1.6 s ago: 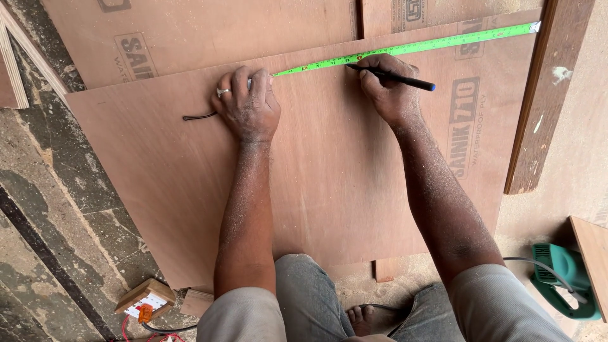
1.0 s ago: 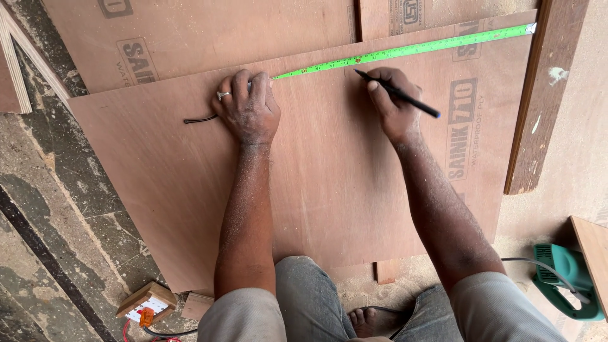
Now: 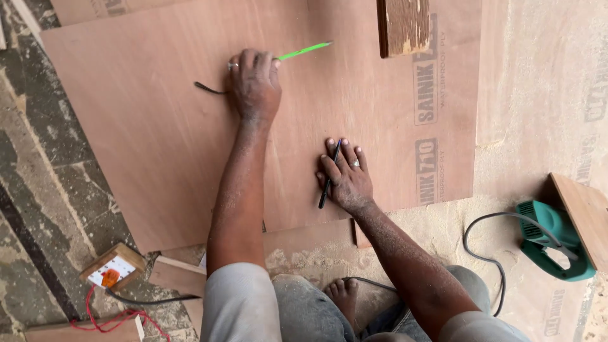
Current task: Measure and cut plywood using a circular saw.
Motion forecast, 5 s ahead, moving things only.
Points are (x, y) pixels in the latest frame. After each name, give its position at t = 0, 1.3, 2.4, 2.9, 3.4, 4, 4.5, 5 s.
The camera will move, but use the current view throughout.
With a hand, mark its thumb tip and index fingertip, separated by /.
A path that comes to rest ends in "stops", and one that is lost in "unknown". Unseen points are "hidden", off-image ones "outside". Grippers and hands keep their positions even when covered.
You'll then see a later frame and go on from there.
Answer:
tape measure with green blade: (258, 66) (293, 233) hidden (289, 198) (256, 216) (211, 240) (213, 236) (215, 232)
black pen with blue cap: (330, 175) (529, 154) (555, 195) hidden hidden hidden hidden hidden
large plywood sheet: (280, 109) (315, 102) (319, 121) stops
left hand: (277, 61)/(272, 59) (282, 210)/(287, 209) (307, 206)/(290, 199) (323, 210)/(315, 194) (277, 198)/(266, 181) (219, 227)/(196, 226) (222, 213)/(197, 200) (225, 226)/(200, 211)
right hand: (318, 176)/(323, 158) (513, 145)/(532, 148) (536, 195)/(541, 197) unknown

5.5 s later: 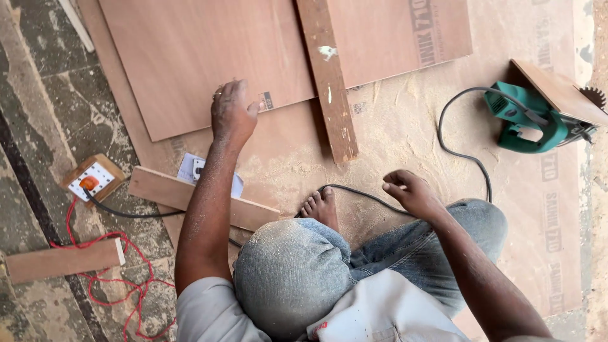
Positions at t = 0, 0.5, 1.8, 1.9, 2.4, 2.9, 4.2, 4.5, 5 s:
long brown wooden plank with white paint spots: (327, 68) (317, 46) (302, 63) (297, 62) stops
green circular saw with wooden base: (540, 114) (540, 114) (540, 114) (540, 114) (502, 123) (542, 58) (379, 110) (379, 102) (373, 78)
left hand: (259, 106)/(243, 80) (312, 83)/(297, 55) (315, 87)/(309, 39) (315, 89)/(307, 40) (317, 95)/(302, 40) (317, 102)/(300, 49) (320, 110)/(301, 54) (321, 109)/(301, 54) (321, 112)/(299, 63)
right hand: (384, 184)/(387, 178) (336, 120)/(341, 113) (476, 156)/(476, 154) (533, 169)/(514, 164) (511, 144)/(500, 137) (526, 75)/(545, 46) (376, 147)/(384, 142) (375, 140)/(383, 136) (368, 114)/(375, 110)

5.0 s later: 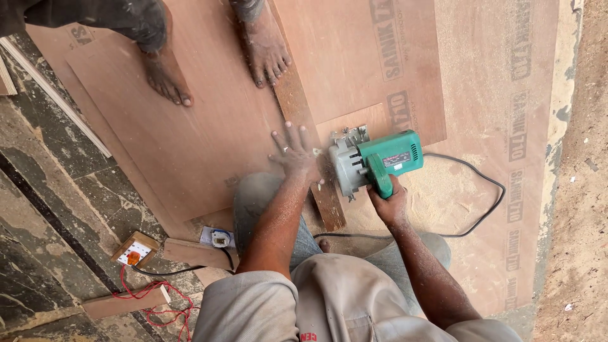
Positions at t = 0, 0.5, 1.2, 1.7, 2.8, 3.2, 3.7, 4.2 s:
small rectangular plywood panel: hidden hidden hidden hidden (369, 19) (369, 19) (369, 19) (371, 71)
green circular saw with wooden base: (373, 160) (362, 111) (350, 43) outside (538, 54) (489, 151) (469, 178) (469, 178)
left hand: (323, 179)/(299, 125) (322, 175)/(297, 119) (321, 164)/(298, 109) (321, 162)/(298, 108) (314, 153)/(294, 88) (276, 179)/(261, 149) (251, 186)/(237, 174) (343, 197)/(341, 188)
right hand: (369, 186)/(376, 178) (356, 137)/(364, 127) (340, 67)/(349, 59) (325, 13)/(335, 4) (548, 82)/(547, 84) (487, 169)/(481, 172) (443, 160)/(427, 157) (397, 107)/(434, 94)

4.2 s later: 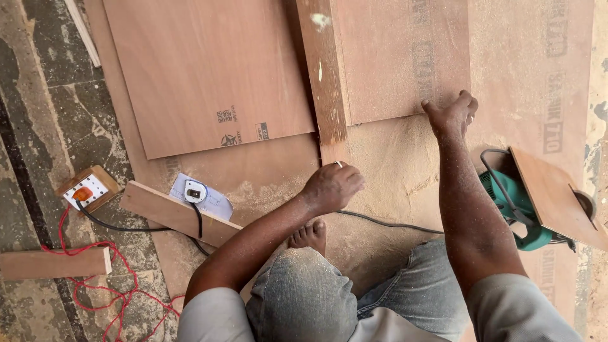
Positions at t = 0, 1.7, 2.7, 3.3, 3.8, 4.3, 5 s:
tape measure with green blade: (195, 192) (165, 192) (210, 209) (203, 194) (206, 191) (202, 137) (192, 120)
small rectangular plywood panel: (404, 52) hidden (238, 163) (238, 163) (247, 131) (291, 142) (298, 134)
left hand: (361, 188)/(359, 180) (184, 187)/(168, 179) (230, 206)/(231, 193) (224, 182)/(224, 181) (224, 179)/(223, 179) (216, 127)/(216, 128) (205, 112)/(203, 113)

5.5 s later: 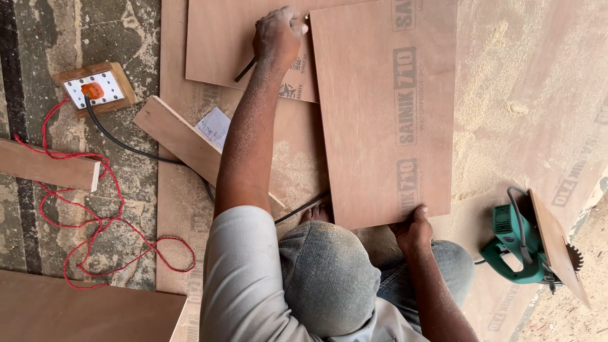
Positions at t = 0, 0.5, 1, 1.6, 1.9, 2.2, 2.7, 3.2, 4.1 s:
tape measure with green blade: (285, 34) (290, 50) (285, 53) (301, 133) (354, 159) (259, 96) (254, 91) (270, 133) (287, 181)
small rectangular plywood panel: (386, 109) (385, 108) (377, 113) (416, 54) (416, 54) (416, 54) (416, 54) (393, 72) (357, 84)
left hand: (302, 27)/(294, 20) (307, 36)/(311, 19) (295, 21)/(301, 27) (316, 129)/(300, 104) (362, 180)/(358, 140) (269, 97)/(266, 94) (265, 90)/(261, 88) (278, 130)/(276, 131) (301, 179)/(297, 176)
right hand: (426, 206)/(409, 201) (430, 204)/(413, 200) (432, 203)/(415, 199) (467, 97)/(468, 83) (374, 162)/(374, 155) (508, 126)/(521, 122) (495, 113)/(498, 119) (470, 130)/(464, 130) (404, 145)/(399, 130)

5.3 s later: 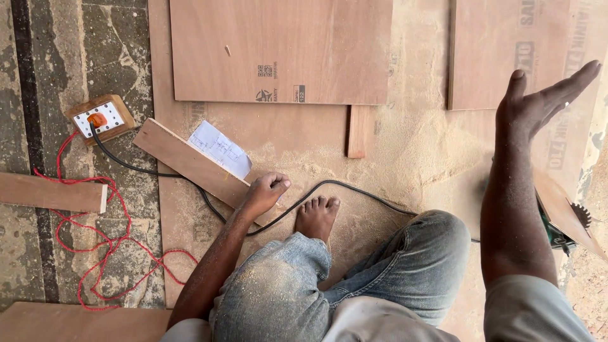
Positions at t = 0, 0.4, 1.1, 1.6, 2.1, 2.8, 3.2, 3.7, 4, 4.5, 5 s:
tape measure with green blade: (275, 184) (273, 191) (244, 176) (246, 167) (245, 165) (219, 85) (203, 122) (242, 143) (252, 151) (272, 156) (295, 161)
large plywood sheet: (281, 48) (281, 48) (281, 48) (281, 48) (281, 48) (274, 56) (276, 52) (295, 54) (307, 66) (314, 70) (314, 70)
left hand: (289, 183)/(286, 181) (286, 192)/(280, 184) (253, 178)/(237, 158) (248, 181)/(242, 162) (261, 168)/(244, 151) (235, 91)/(235, 73) (215, 112)/(197, 112) (240, 120)/(244, 127) (249, 127)/(246, 133) (236, 119)/(232, 126) (284, 152)/(282, 153)
right hand: (520, 82)/(588, 74) (387, 119)/(413, 95) (314, 195)/(313, 184) (307, 203)/(307, 165) (358, 161)/(363, 151) (369, 121)/(371, 122) (369, 109)/(367, 112) (384, 117)/(381, 122) (394, 121)/(394, 126) (357, 136)/(364, 126) (282, 169)/(295, 153)

